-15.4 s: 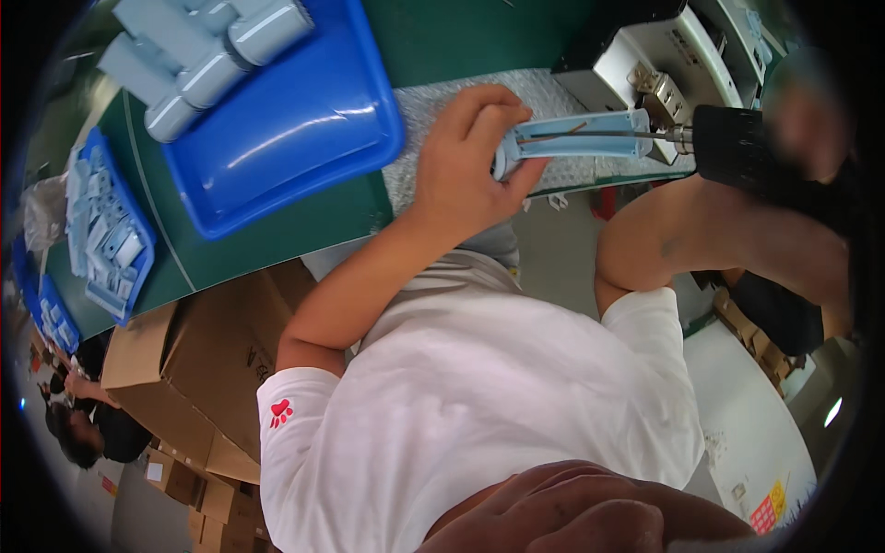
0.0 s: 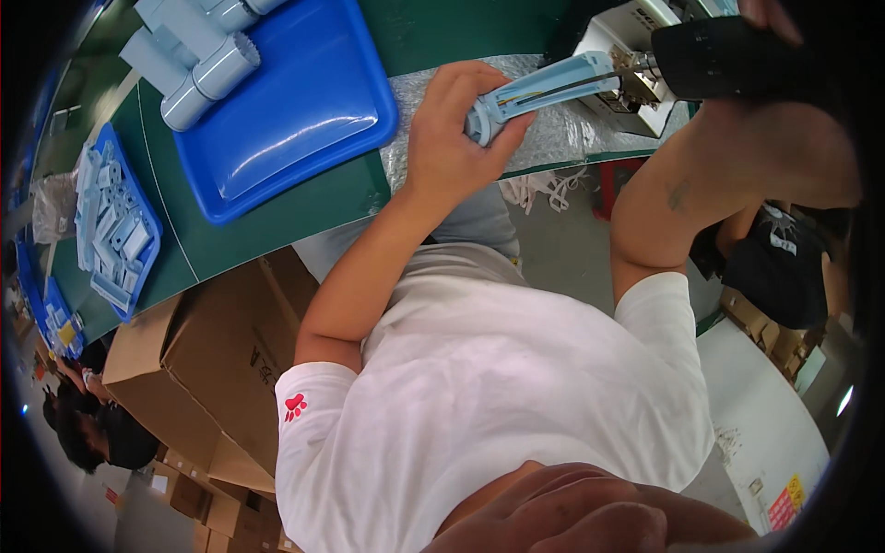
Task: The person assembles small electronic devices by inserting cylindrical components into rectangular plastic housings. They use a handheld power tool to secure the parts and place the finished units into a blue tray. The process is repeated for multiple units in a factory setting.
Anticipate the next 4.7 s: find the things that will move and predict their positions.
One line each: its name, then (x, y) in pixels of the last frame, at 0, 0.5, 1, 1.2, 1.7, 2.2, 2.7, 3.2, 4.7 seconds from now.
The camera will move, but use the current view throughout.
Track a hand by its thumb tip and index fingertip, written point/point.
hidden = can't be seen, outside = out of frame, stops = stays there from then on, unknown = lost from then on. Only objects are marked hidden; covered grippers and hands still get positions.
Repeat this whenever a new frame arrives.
black electric screwdriver: hidden hidden (723, 85) (752, 47) (818, 148) (803, 143) (787, 133) (761, 23) hidden
light blue cylindrical motor head: hidden hidden hidden hidden hidden outside (132, 84) (157, 94) (230, 285)
left hand: (523, 116)/(505, 89) (524, 115)/(502, 88) (525, 123)/(506, 89) (526, 131)/(506, 78) outside unknown

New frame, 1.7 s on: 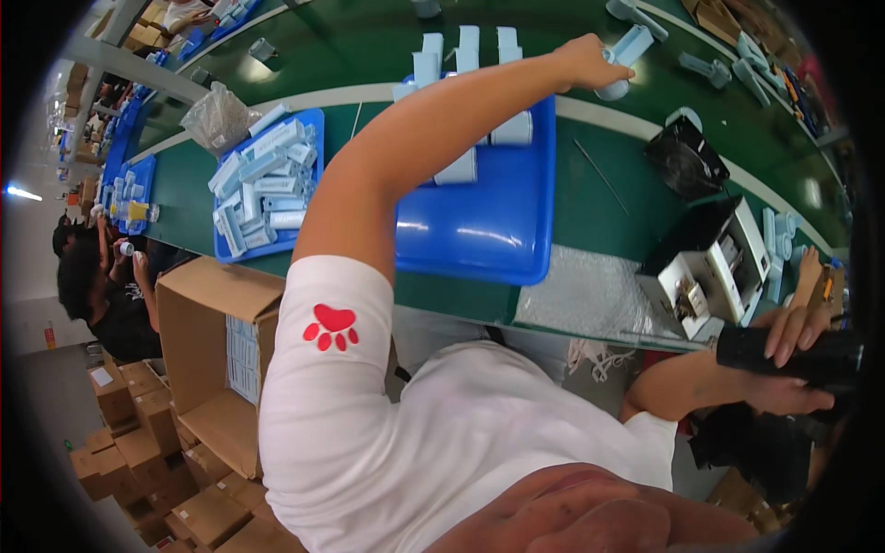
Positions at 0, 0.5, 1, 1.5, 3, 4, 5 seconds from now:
light blue assembled fan body: (624, 58) (547, 38) (547, 38) (547, 38) (547, 38) hidden hidden
black electric screwdriver: (781, 354) (779, 327) (764, 338) (787, 270) (789, 303) stops
light blue cylindrical motor head: hidden (426, 6) (359, 97) (376, 120) (391, 301) (493, 324) (478, 290)
light blue rectangular handle housing: hidden hidden hidden hidden (407, 221) (556, 223) (530, 294)
left hand: (630, 81)/(594, 60) (438, 6)/outside (372, 108)/(350, 78) (391, 135)/(368, 95) (357, 287)/(379, 291) (502, 313)/(520, 317) (505, 342)/(489, 270)
right hand: (815, 420)/(834, 327) (802, 408)/(792, 346) (798, 424)/(812, 329) (818, 265)/(818, 247) (422, 242)/(440, 229) (577, 232)/(550, 197) (513, 306)/(551, 260)

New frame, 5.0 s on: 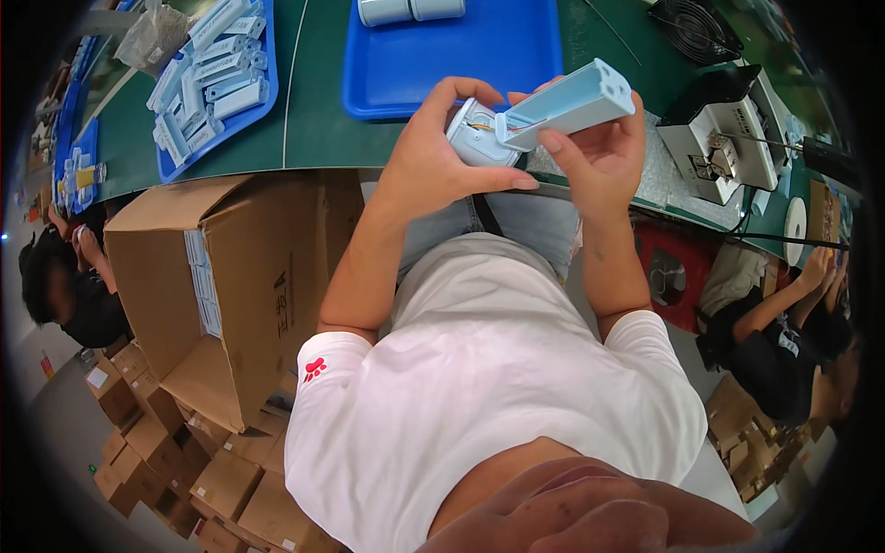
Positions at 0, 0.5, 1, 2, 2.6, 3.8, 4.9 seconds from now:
light blue cylindrical motor head: (480, 135) (475, 120) (477, 123) (522, 46) outside stops
light blue rectangular handle housing: (567, 106) (527, 99) (530, 109) outside outside stops
light blue cylindrical motor head: hidden hidden hidden hidden hidden (205, 75) (339, 116)
left hand: (530, 186)/(495, 102) (521, 148)/(476, 92) (519, 140)/(484, 96) (492, 119)/(443, 40) (351, 93)/(342, 82) (299, 100)/(224, 111) (346, 90)/(345, 68)
right hand: (539, 134)/(582, 74) (497, 134)/(535, 76) (496, 143)/(542, 89) (548, 4)/outside unknown

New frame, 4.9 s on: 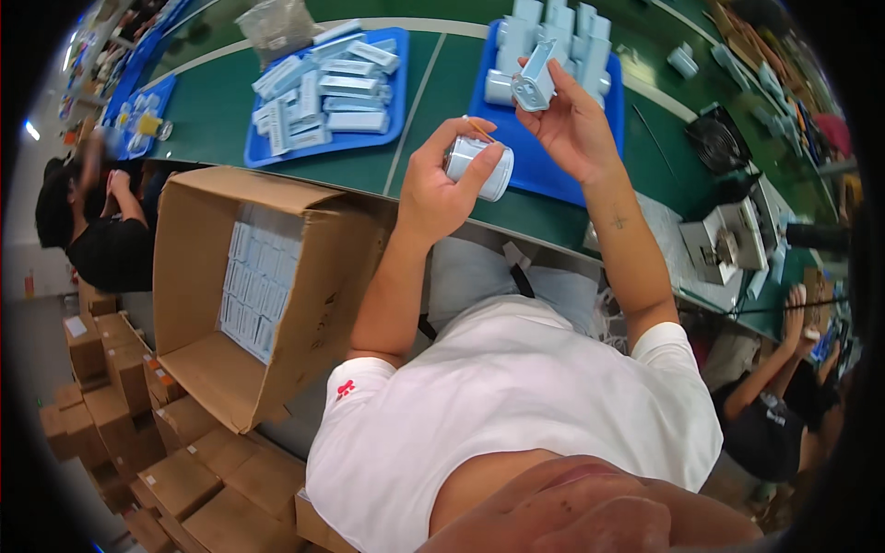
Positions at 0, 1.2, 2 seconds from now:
light blue cylindrical motor head: (478, 166) (579, 207) (615, 229)
light blue rectangular handle housing: (536, 76) (630, 179) (674, 233)
left hand: (493, 149)/(490, 132) (593, 238)/(587, 172) (632, 261)/(620, 195)
right hand: (555, 62)/(517, 61) (614, 215)/(623, 168) (642, 253)/(666, 221)

